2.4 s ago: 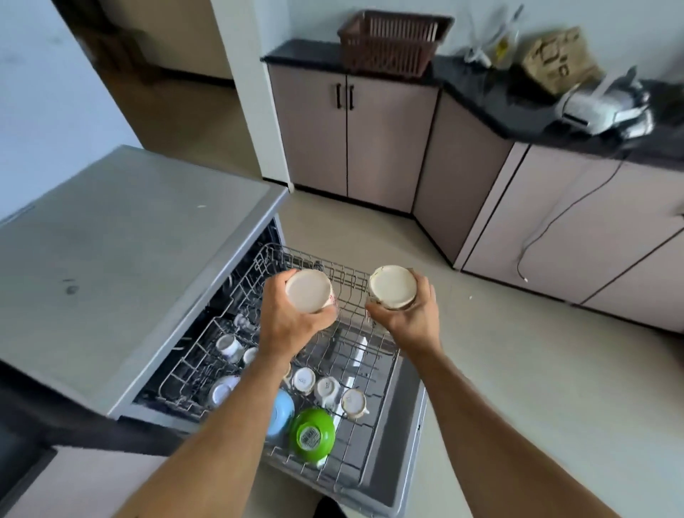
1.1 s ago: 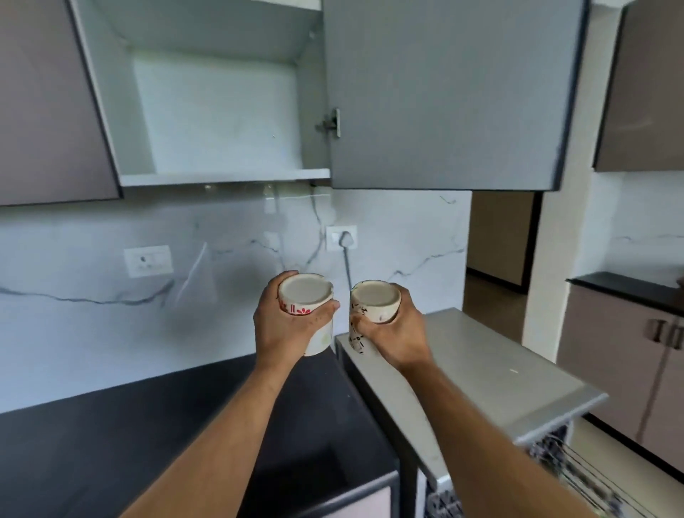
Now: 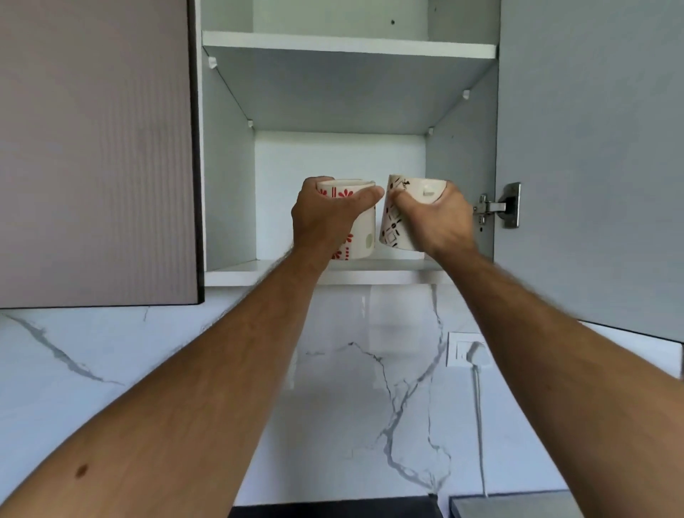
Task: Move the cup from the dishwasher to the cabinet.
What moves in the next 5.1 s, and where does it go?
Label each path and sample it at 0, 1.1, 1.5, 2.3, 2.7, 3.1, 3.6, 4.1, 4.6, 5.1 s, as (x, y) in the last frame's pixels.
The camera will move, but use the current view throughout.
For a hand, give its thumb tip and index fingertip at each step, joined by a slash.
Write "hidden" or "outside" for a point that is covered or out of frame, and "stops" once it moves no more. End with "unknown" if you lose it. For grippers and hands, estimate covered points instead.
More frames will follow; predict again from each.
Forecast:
white mug with red flowers: (348, 219) (371, 240) (376, 245) (375, 241) (375, 240) (377, 240) (381, 240) (399, 240) (411, 243) (413, 243)
cream mug with black pattern: (410, 214) (406, 235) (409, 243) (409, 246) (411, 245) (412, 246) (398, 243) stops
left hand: (380, 184)/(337, 179) (401, 220)/(384, 226) (405, 227)/(387, 232) (409, 230)/(384, 237) (408, 235)/(386, 237) (408, 235)/(384, 235) (404, 242)/(385, 237) (377, 236)/(384, 235) (365, 230)/(367, 234) (364, 230)/(364, 233)
right hand: (391, 187)/(413, 200) (396, 218)/(416, 224) (397, 227)/(413, 235) (408, 227)/(409, 224) (415, 225)/(415, 224) (412, 229)/(413, 221) (410, 198)/(411, 200) (391, 223)/(409, 215) (406, 223)/(414, 212) (408, 224)/(414, 212)

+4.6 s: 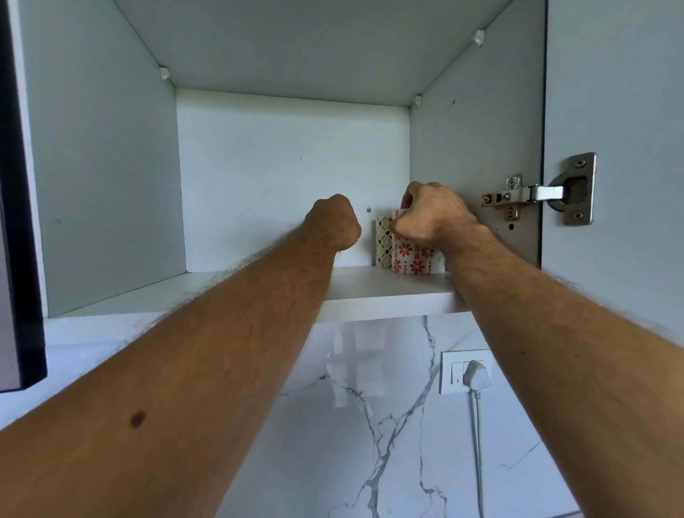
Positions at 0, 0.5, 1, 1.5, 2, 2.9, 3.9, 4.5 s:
left hand: (341, 227)/(343, 233) (339, 227)/(339, 231) (336, 225)/(338, 230) (338, 222)/(334, 216) (306, 235)/(313, 217) outside unknown
right hand: (397, 217)/(404, 203) (400, 219)/(405, 202) (400, 219)/(408, 202) (386, 209)/(391, 195) (390, 215)/(396, 203) outside unknown

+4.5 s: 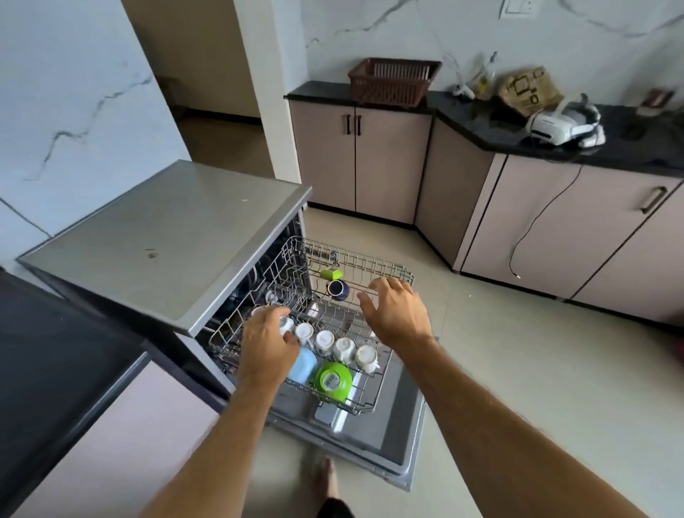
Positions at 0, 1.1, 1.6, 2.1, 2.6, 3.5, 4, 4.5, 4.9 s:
dark blue cup: (338, 289) (338, 289) (338, 289) (341, 290) (340, 269) (173, 181) outside hidden hidden
left hand: (289, 335)/(286, 310) (340, 296)/(329, 274) (352, 291)/(333, 272) (349, 290)/(337, 277) (348, 275)/(337, 255) (205, 181)/(164, 151) outside unknown
right hand: (359, 290)/(373, 285) (363, 294)/(370, 295) (357, 296)/(363, 298) (367, 298)/(368, 285) (335, 283)/(346, 250) (167, 213)/(176, 165) outside unknown

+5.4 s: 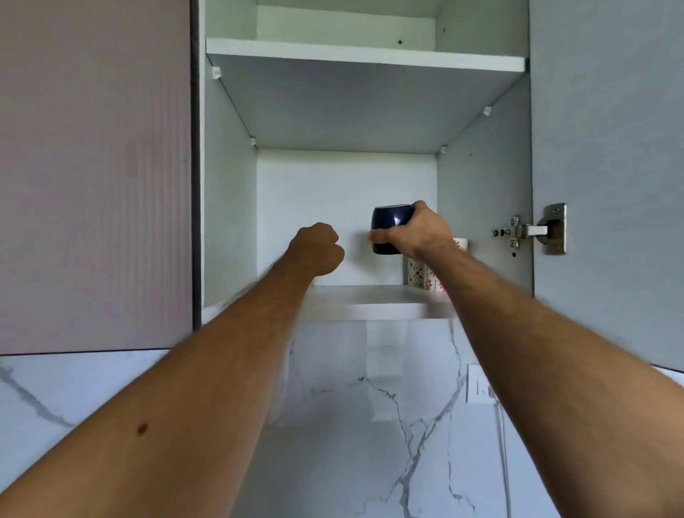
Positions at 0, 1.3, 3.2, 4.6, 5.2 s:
dark blue cup: (392, 229) (385, 270) (392, 270) (399, 276) (399, 276)
left hand: (335, 246)/(334, 237) (343, 259)/(349, 261) (342, 253)/(349, 261) (343, 419)/(364, 366) outside
right hand: (370, 231)/(404, 212) (370, 278)/(385, 254) (398, 261)/(393, 252) (490, 392)/(480, 381) outside

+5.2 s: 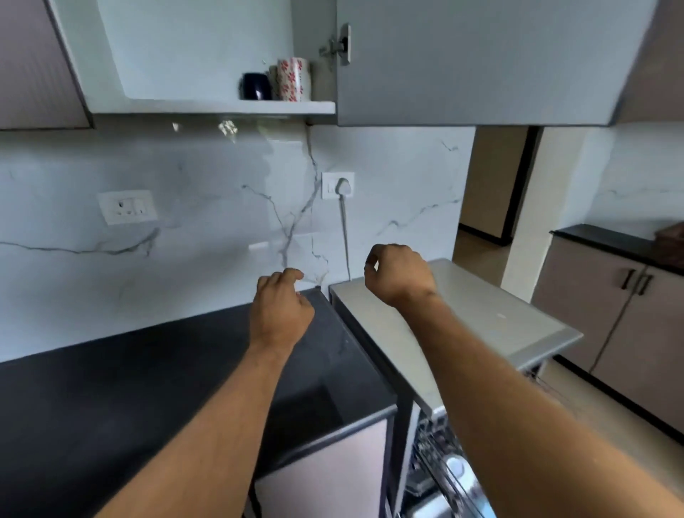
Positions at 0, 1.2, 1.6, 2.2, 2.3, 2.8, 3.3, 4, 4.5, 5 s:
small white cup with orange motif: hidden outside outside outside outside outside (592, 515) (563, 434) (430, 328) (255, 196)
small floral cup with tan base ring: hidden outside outside outside outside outside outside (657, 451) (512, 340) (325, 204)
left hand: (291, 298)/(297, 274) (610, 510)/(588, 477) outside/(580, 501) outside outside outside outside/(583, 496) (595, 458)/(551, 421) (458, 336)/(420, 309) (280, 202)/(241, 180)
right hand: (375, 264)/(371, 264) outside outside outside outside outside outside (634, 456)/(655, 436) (491, 353)/(508, 328) (301, 212)/(329, 191)

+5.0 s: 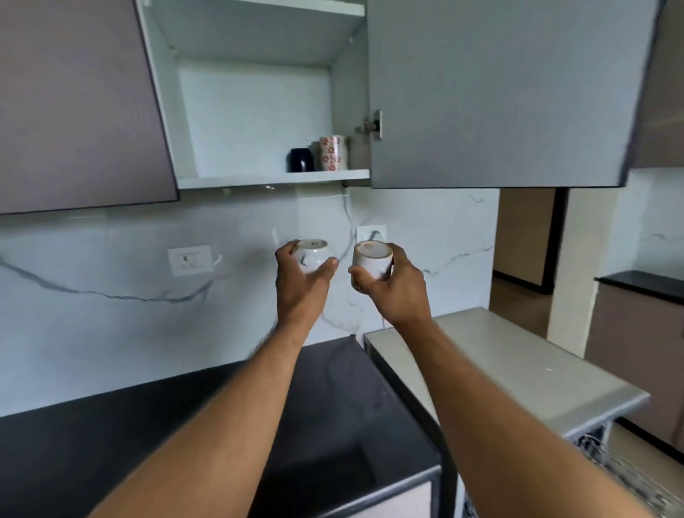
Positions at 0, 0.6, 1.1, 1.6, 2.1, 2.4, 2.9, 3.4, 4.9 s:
small white cup with orange motif: (312, 256) (266, 158) (274, 138) (283, 158) (287, 161) (289, 161) (290, 164) (285, 164) (278, 165)
small floral cup with tan base ring: (372, 262) (317, 156) (313, 137) (299, 145) (304, 157) stops
left hand: (333, 260)/(301, 243) (280, 152)/(255, 145) (289, 129)/(272, 136) (294, 150)/(283, 152) (300, 152)/(295, 157) (300, 153)/(286, 157) (301, 157)/(288, 163) (292, 161)/(278, 160) (267, 171)/(275, 173)
right hand: (351, 269)/(374, 250) (299, 153)/(325, 148) (300, 130)/(323, 129) (291, 143)/(305, 145) (298, 149)/(306, 155) (298, 150)/(306, 155) (305, 156)/(304, 162) (304, 142)/(295, 136) (309, 140)/(300, 143)

